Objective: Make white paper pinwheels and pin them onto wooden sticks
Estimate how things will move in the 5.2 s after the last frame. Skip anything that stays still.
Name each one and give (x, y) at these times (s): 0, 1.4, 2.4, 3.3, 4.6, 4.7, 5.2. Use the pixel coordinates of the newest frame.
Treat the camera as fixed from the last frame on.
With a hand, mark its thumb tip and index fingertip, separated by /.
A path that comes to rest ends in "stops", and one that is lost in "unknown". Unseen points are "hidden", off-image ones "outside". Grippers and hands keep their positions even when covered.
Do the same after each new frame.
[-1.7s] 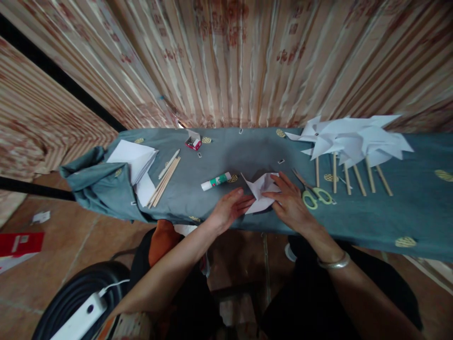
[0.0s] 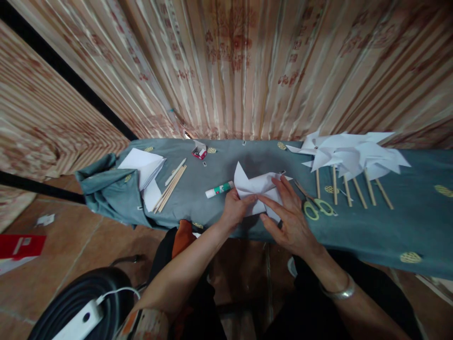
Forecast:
white paper pinwheel: (258, 193) (154, 170) (154, 167) (155, 168) (184, 172) (199, 174) (235, 174)
left hand: (261, 195)/(256, 189) (155, 171)/(149, 165) (154, 169)/(151, 164) (156, 170)/(152, 164) (185, 172)/(184, 169) (202, 177)/(200, 173) (237, 175)/(232, 172)
right hand: (264, 215)/(257, 196) (230, 182)/(228, 182) (199, 154)/(199, 157) (200, 154)/(200, 154) (241, 175)/(246, 180) (258, 185)/(262, 191) (269, 199)/(264, 200)

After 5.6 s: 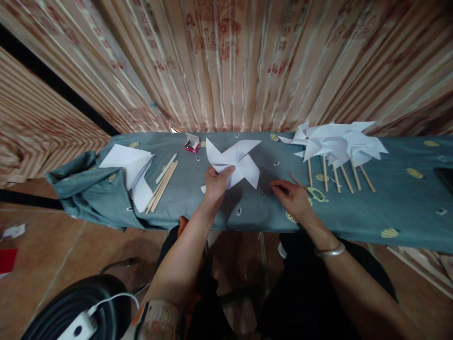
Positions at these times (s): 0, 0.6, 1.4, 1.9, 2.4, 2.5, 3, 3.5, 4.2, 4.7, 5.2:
white paper pinwheel: (234, 164) (239, 168) (271, 179) (276, 182) (274, 183) (273, 184) (271, 184) (270, 184) (268, 183) (270, 185) (275, 190)
left hand: (236, 167)/(232, 163) (239, 170)/(234, 167) (272, 183)/(267, 180) (282, 187)/(274, 184) (279, 189)/(273, 184) (278, 189)/(272, 185) (278, 191)/(271, 187) (277, 190)/(272, 185) (277, 192)/(271, 186) (277, 188)/(269, 182) (279, 194)/(272, 188)
right hand: (271, 188)/(266, 187) (263, 195)/(261, 198) (278, 192)/(276, 193) (282, 191)/(282, 191) (281, 193)/(281, 193) (280, 193)/(281, 193) (278, 194)/(279, 194) (277, 194)/(277, 193) (276, 194)/(277, 194) (280, 190)/(286, 182) (276, 193)/(274, 189)

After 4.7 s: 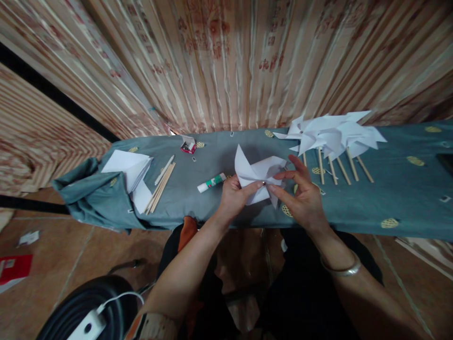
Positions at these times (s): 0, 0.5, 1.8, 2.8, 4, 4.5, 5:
white paper pinwheel: (261, 180) (266, 185) (262, 187) stops
left hand: (267, 183)/(261, 178) (269, 189)/(264, 183) (268, 191)/(262, 188) (266, 191)/(261, 189) (265, 191)/(260, 189) (267, 195)/(262, 190) (265, 196)/(261, 189)
right hand: (272, 185)/(277, 176) (267, 187)/(267, 184) (264, 190)/(264, 188) (264, 190)/(262, 188) (263, 192)/(262, 188) stops

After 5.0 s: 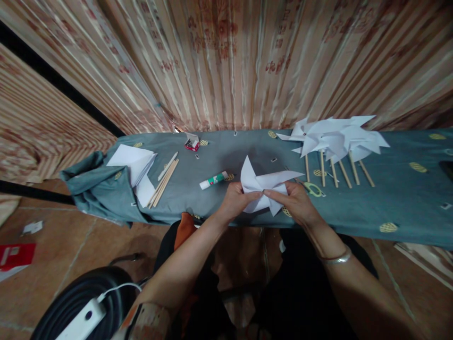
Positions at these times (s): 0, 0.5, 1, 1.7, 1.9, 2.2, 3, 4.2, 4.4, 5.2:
white paper pinwheel: (263, 189) (261, 187) (256, 186) (282, 193) (281, 195) (283, 197) (274, 224) (270, 220) (269, 220) (274, 206)
wooden stick: hidden hidden hidden hidden hidden (168, 175) (263, 212) (258, 221) (257, 222) (248, 231)
left hand: (266, 195)/(262, 188) (265, 194)/(261, 189) (260, 190)/(258, 185) (171, 176)/(173, 174) (169, 174)/(171, 174) (171, 177)/(173, 178) (266, 215)/(263, 214) (266, 224)/(260, 221) (267, 226)/(260, 221) (260, 224)/(256, 221)
right hand: (263, 192)/(265, 189) (262, 190)/(263, 189) (257, 187)/(257, 184) (283, 194)/(281, 188) (283, 195)/(280, 191) (284, 198)/(281, 195) (282, 219)/(281, 219) (282, 218)/(284, 213) (281, 217)/(283, 212) (278, 206)/(277, 204)

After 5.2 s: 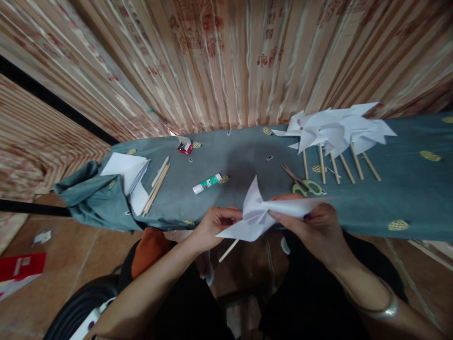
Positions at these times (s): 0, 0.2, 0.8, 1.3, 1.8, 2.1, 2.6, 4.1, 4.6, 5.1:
white paper pinwheel: (266, 212) (262, 200) (245, 197) (245, 207) stops
wooden stick: (239, 239) (243, 239) (242, 241) (251, 252) (252, 252) (251, 251) (252, 254) (249, 254) (254, 252) (268, 248)
left hand: (252, 232)/(250, 227) (256, 230)/(252, 225) (249, 228)/(243, 220) (254, 237)/(248, 229) (250, 234)/(251, 229) (251, 233)/(251, 230) (252, 239)/(260, 238) (251, 240)/(263, 246) (254, 240)/(268, 242) (263, 236)/(278, 238)
right hand: (269, 211)/(269, 209) (263, 200)/(264, 201) (242, 198)/(246, 195) (246, 208)/(253, 204) (246, 209)/(254, 204) stops

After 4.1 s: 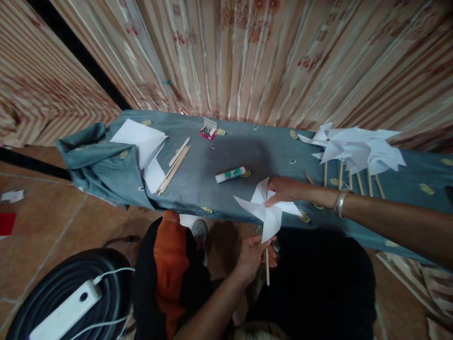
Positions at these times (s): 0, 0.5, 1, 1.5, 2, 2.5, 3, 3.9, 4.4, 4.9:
white paper pinwheel: (265, 206) (265, 206) (265, 206) (265, 206) (265, 206) (266, 205) (265, 207) (272, 183) (276, 131) (272, 135)
metal thumbtack: hidden hidden hidden hidden hidden hidden hidden (272, 183) (276, 131) (272, 135)
wooden stick: (267, 247) (272, 247) (286, 244) (291, 236) (290, 239) (280, 244) (277, 247) (279, 229) (275, 177) (272, 176)
left hand: (275, 235)/(279, 242) (277, 236)/(283, 239) (287, 233)/(293, 236) (293, 228)/(298, 232) (291, 229)/(296, 234) (284, 234)/(287, 239) (285, 244)/(283, 239) (292, 230)/(284, 221) (289, 179)/(280, 175) (284, 178)/(275, 174)
right hand: (266, 207)/(275, 202) (266, 207)/(275, 203) (266, 207)/(273, 203) (267, 205)/(272, 202) (266, 206)/(272, 203) (266, 206)/(272, 203) (264, 207)/(274, 204) (324, 180)/(325, 179) (312, 194)/(300, 195) (306, 199)/(299, 195)

